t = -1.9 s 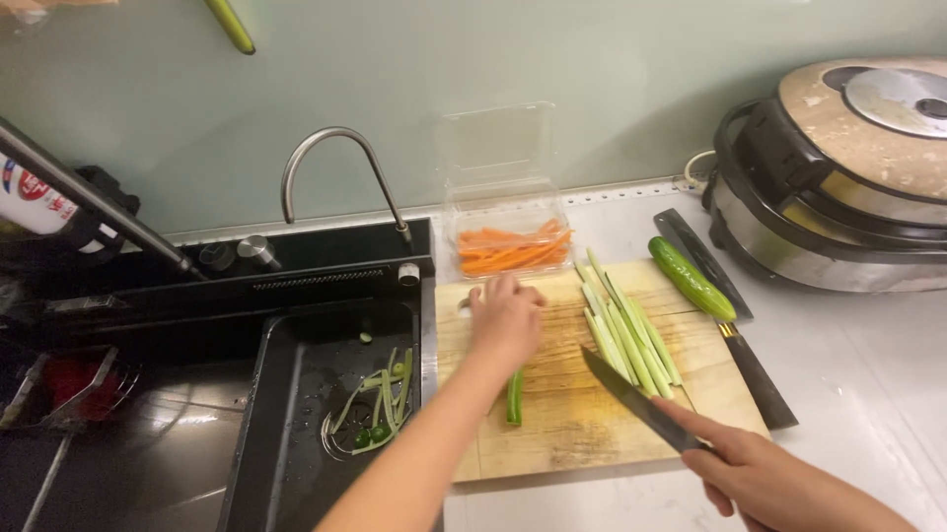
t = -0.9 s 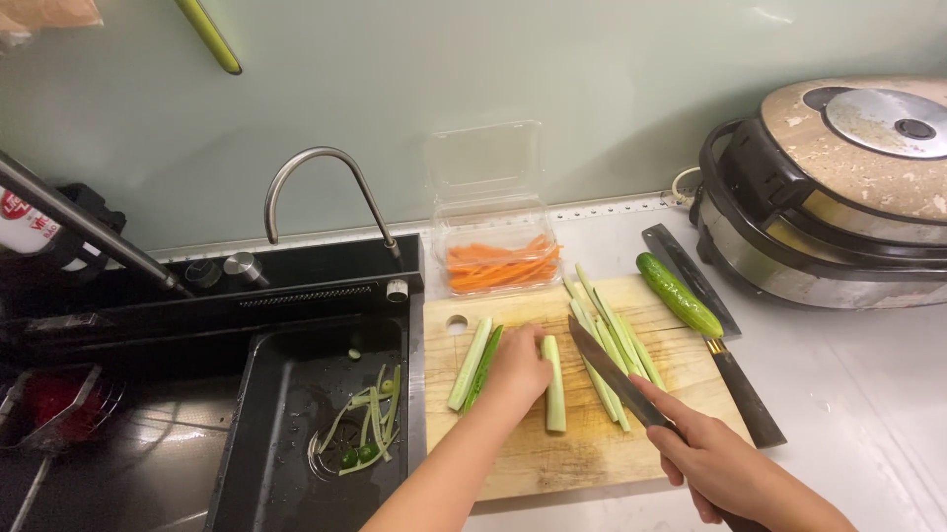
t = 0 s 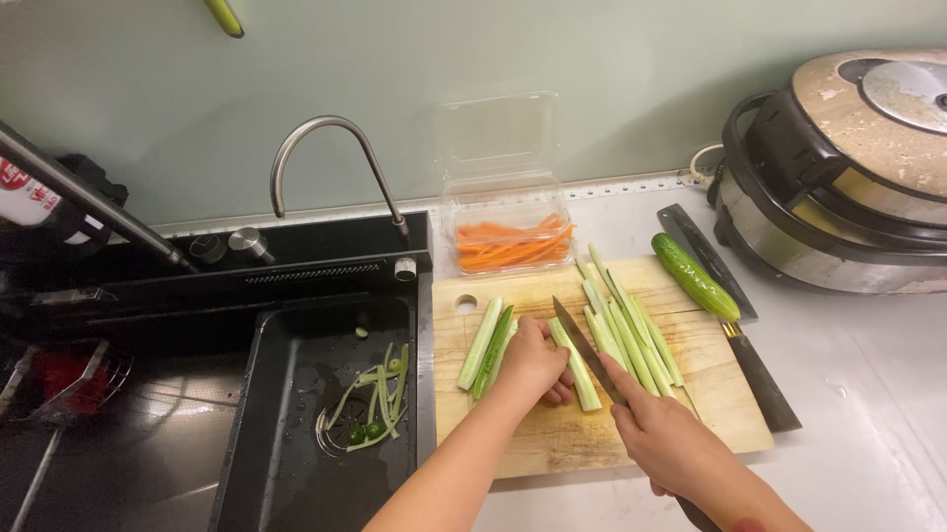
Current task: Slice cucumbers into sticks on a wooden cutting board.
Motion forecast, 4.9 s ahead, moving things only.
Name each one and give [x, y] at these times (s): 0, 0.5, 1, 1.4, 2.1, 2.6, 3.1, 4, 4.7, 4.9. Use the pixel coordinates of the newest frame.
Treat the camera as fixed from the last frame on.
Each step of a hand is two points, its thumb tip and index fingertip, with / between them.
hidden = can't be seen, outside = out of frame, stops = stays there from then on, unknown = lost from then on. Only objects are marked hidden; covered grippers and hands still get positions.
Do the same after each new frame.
kitchen knife with pointed steel blade: [613, 387] [625, 403] [683, 481] [677, 435] [604, 376] [602, 379] [644, 433] [689, 436] [650, 411] [652, 411]
cucumber quarter: [574, 364] [575, 363] [569, 356] [572, 357] [572, 360] [572, 358] [572, 354] [589, 335] hidden hidden
cucumber quarter: hidden hidden hidden hidden hidden hidden hidden [497, 381] [534, 385] [546, 386]
left hand: [564, 348]/[548, 332] [563, 348]/[549, 335] [559, 342]/[543, 328] [557, 342]/[547, 331] [557, 344]/[548, 335] [556, 342]/[549, 336] [557, 340]/[548, 330] [532, 317]/[521, 298] [527, 375]/[530, 335] [557, 360]/[538, 325]
right hand: [611, 408]/[604, 355] [631, 410]/[607, 363] outside/[734, 466] [699, 469]/[664, 406] [612, 397]/[599, 347] [612, 390]/[591, 342] [661, 456]/[626, 393] [709, 472]/[683, 408] [668, 434]/[639, 375] [662, 433]/[641, 375]

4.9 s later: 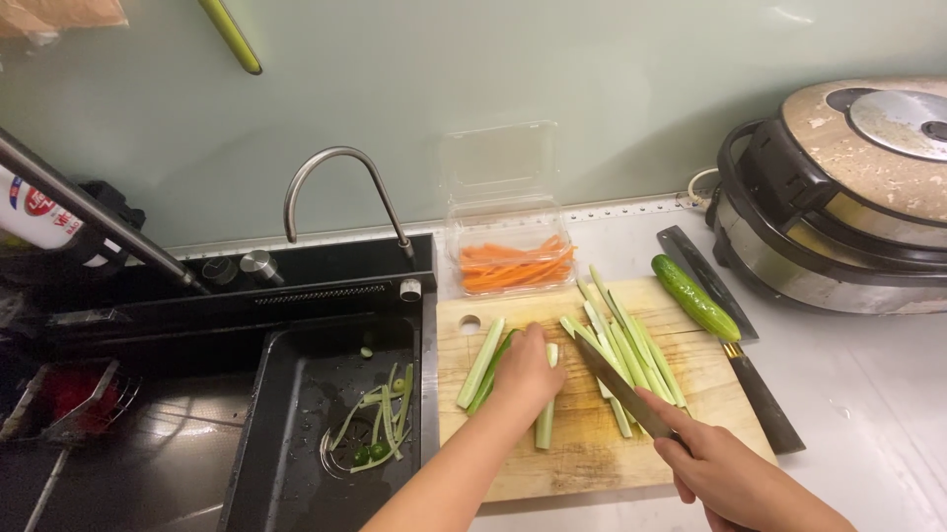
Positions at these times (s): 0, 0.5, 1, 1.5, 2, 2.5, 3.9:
kitchen knife with pointed steel blade: [651, 421] [623, 402] [602, 395] [600, 394] [674, 484] [661, 438] [635, 443]
cucumber quarter: [547, 398] [565, 377] stops
left hand: [559, 372]/[541, 339] [548, 360]/[540, 352] [555, 356]/[556, 367] [553, 356]/[552, 362] [554, 355]/[553, 362] [553, 356]/[554, 363] [552, 353]/[550, 356]
right hand: [660, 443]/[641, 387] [621, 421]/[609, 367] [607, 417]/[596, 365] [600, 401]/[588, 361] [713, 496]/[676, 439] [669, 461]/[640, 404] [650, 470]/[619, 415]

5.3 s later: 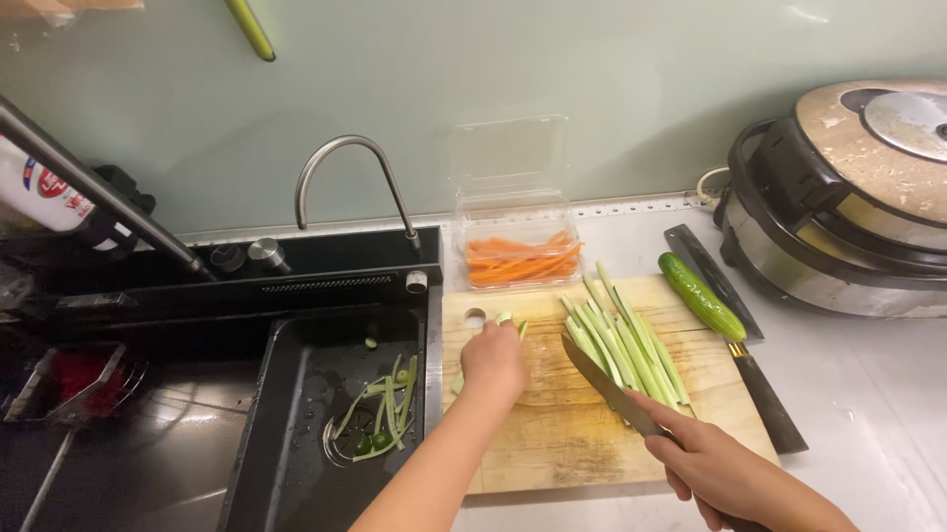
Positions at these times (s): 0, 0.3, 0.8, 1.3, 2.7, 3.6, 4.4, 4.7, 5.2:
kitchen knife with pointed steel blade: [641, 418] [639, 408] [591, 394] [573, 385] [611, 420] [570, 381] [618, 450] [667, 489] [732, 419]
cucumber quarter with dark green skin: [515, 355] [550, 379] [553, 373] [551, 371] [553, 372] [552, 373] [553, 369] [552, 367] [551, 378]
left hand: [514, 363]/[508, 340] [537, 363]/[522, 340] [544, 359]/[527, 338] [543, 357]/[526, 336] [539, 358]/[532, 342] [538, 358]/[535, 347] [539, 354]/[531, 344] [539, 354]/[532, 345] [554, 371]/[527, 348]
right hand: [652, 441]/[630, 389] [644, 430]/[628, 380] [592, 407]/[584, 360] [574, 399]/[568, 357] [616, 436]/[598, 386] [580, 391]/[565, 352] [640, 464]/[610, 412] [698, 505]/[662, 447] [731, 442]/[709, 400]

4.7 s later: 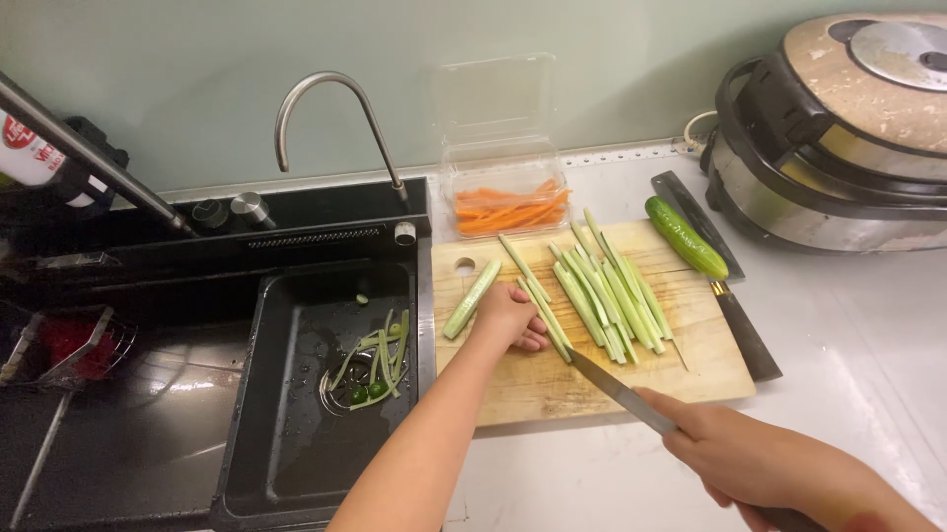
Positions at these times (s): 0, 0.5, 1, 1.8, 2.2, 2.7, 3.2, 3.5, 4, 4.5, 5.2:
kitchen knife with pointed steel blade: [658, 421] [715, 356] [691, 319] [685, 303] stops
bunch of cucumber sticks: [610, 296] [610, 296] [610, 296] [603, 312] [609, 313] [647, 267] [653, 260] [644, 259] [588, 274] [555, 298] [501, 177]
left hand: [532, 308]/[526, 300] [548, 322]/[521, 301] [535, 287]/[508, 259] [577, 336]/[554, 312] [581, 313]/[587, 306] [604, 274]/[576, 242] [658, 275]/[634, 213] [674, 234]/[693, 209] [526, 278]/[516, 249] [470, 233]/[456, 195] [475, 218]/[468, 196]
right hand: [687, 436]/[653, 387] [720, 378]/[699, 342] [706, 365]/[712, 321] [586, 294]/[628, 254] [591, 305]/[611, 280] [636, 288]/[633, 266] [628, 288]/[639, 255] [633, 272]/[619, 265] [570, 278]/[584, 278] [541, 322]/[557, 308] [503, 195]/[498, 184]

